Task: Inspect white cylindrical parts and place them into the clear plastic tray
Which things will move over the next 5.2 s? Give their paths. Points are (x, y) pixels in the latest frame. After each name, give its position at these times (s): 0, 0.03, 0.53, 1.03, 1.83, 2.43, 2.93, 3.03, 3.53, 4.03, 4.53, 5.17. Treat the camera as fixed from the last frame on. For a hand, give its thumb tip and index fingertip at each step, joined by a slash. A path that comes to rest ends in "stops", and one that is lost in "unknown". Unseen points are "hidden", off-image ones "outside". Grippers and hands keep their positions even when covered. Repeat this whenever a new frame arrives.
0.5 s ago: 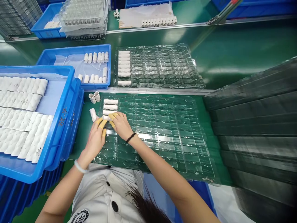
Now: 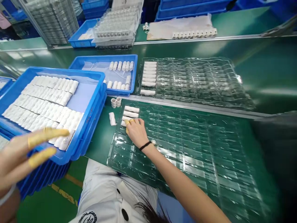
white cylindrical part: hidden hidden (71, 86) (78, 104) (119, 145) (120, 143) (121, 143) (121, 139) (119, 136) (119, 136) (114, 136) (113, 134)
white cylindrical part: hidden hidden (76, 86) (90, 110) (134, 150) (135, 148) (138, 144) (138, 142) (136, 141) (136, 140) (134, 142) (131, 139)
left hand: (51, 151)/(65, 133) (52, 140)/(64, 124) (77, 92)/(71, 86) (88, 105)/(81, 99) (121, 148)/(125, 138) (122, 146)/(126, 135) (118, 132)/(123, 134) (115, 132)/(122, 133) (112, 133)/(121, 131) (112, 132)/(122, 128) (113, 123)/(124, 127) (112, 121)/(120, 126)
right hand: (127, 125)/(125, 121) (127, 125)/(124, 121) (134, 132)/(131, 127) (133, 135)/(126, 129) (129, 150)/(128, 140) (129, 149)/(129, 138) (136, 135)/(131, 136) (135, 133)/(132, 135) (135, 134)/(129, 135) (136, 132)/(130, 133) (137, 127)/(124, 127) (134, 125)/(122, 129)

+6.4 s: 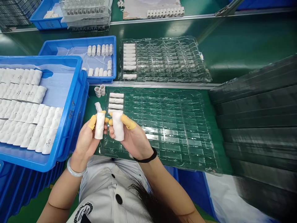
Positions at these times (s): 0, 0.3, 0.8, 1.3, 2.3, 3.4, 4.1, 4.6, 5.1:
white cylindrical part: (99, 125) (99, 125) (99, 124) (98, 124) (99, 123) (100, 124) (102, 125) (106, 127) (101, 127)
white cylindrical part: (118, 126) (118, 127) (116, 124) (117, 125) (118, 124) (119, 125) (123, 125) stops
right hand: (120, 113)/(110, 116) (119, 113)/(111, 117) (120, 111)/(109, 112) (120, 113)/(110, 113) (120, 113)/(112, 113) (122, 113)/(110, 116) (124, 116)/(117, 115) stops

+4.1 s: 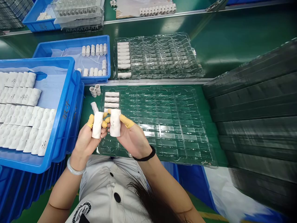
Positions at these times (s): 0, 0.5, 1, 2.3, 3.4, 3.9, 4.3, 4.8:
white cylindrical part: (97, 125) (100, 126) (96, 126) (110, 116) stops
white cylindrical part: (115, 123) (116, 121) (117, 122) (130, 117) (123, 70) stops
white cylindrical part: hidden hidden hidden hidden hidden (33, 97) (33, 98) (40, 111)
white cylindrical part: hidden hidden hidden hidden hidden (41, 96) (40, 96) (55, 108)
left hand: (93, 113)/(106, 116) (108, 124)/(109, 115) (94, 115)/(106, 118) (107, 121)/(112, 123) unknown
right hand: (118, 114)/(111, 114) (112, 116)/(110, 112) (119, 112)/(111, 113) (131, 120)/(123, 109) (119, 72)/(119, 70) (122, 84)/(120, 80) (118, 98)/(116, 93) (110, 121)/(105, 116)

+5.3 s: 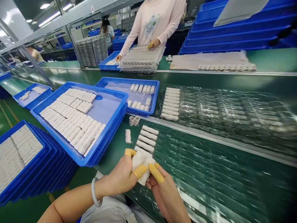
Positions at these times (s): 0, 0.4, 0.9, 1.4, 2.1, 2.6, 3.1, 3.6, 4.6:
white cylindrical part: (139, 162) (143, 160) (144, 162) (144, 163) (145, 163) (143, 158) (135, 152) (134, 151) (137, 152)
white cylindrical part: (147, 170) (157, 166) (161, 168) (162, 167) (159, 166) (157, 160) (152, 160) (152, 159) (164, 170)
left hand: (144, 164)/(140, 158) (142, 165)/(145, 155) (144, 166)/(148, 156) (144, 167)/(150, 158) (144, 166)/(151, 158) (145, 165)/(146, 155) (128, 147)/(138, 144) (126, 147)/(137, 145) (132, 145)/(144, 145)
right hand: (148, 161)/(143, 167) (148, 167)/(148, 157) (153, 169)/(154, 155) (154, 169)/(160, 156) (151, 167)/(157, 156) (150, 162)/(154, 155) (153, 153)/(151, 152) (152, 154)/(149, 149) (162, 154)/(154, 150)

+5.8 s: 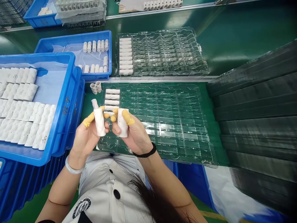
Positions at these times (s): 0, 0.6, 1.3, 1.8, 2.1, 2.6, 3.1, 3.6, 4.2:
white cylindrical part: (123, 123) (118, 122) (118, 122) (115, 119) (119, 121) (118, 120) stops
left hand: (95, 113)/(104, 109) (93, 110)/(107, 113) (94, 109)/(105, 116) (92, 107)/(103, 109) (93, 109)/(105, 113) (94, 111)/(104, 114) (94, 109)/(104, 116) (97, 110)/(104, 114) (96, 110)/(105, 116)
right hand: (121, 107)/(114, 111) (123, 104)/(108, 109) (119, 106)/(108, 112) (120, 107)/(109, 109) (120, 109)/(111, 111) (120, 108)/(110, 108) (119, 110)/(110, 110) (118, 118)/(111, 109) (120, 110)/(113, 107)

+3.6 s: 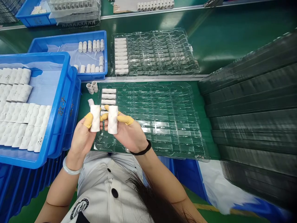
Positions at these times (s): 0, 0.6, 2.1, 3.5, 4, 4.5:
white cylindrical part: (95, 118) (96, 118) (108, 127) (104, 127) hidden hidden
white cylindrical part: (113, 120) (113, 118) (106, 120) (107, 120) hidden hidden
white cylindrical part: hidden hidden hidden (10, 95) (98, 137) (102, 129)
white cylindrical part: hidden hidden hidden (17, 94) (104, 129) (116, 128)
left hand: (93, 110)/(100, 113) (92, 110)/(102, 115) (104, 130)/(109, 125) (34, 83)/(15, 86) (104, 139)/(102, 127) (107, 134)/(106, 119)
right hand: (114, 117)/(107, 109) (116, 109)/(109, 107) (108, 119)/(103, 115) (107, 128)/(101, 127) (102, 137)/(98, 125) (112, 134)/(110, 124)

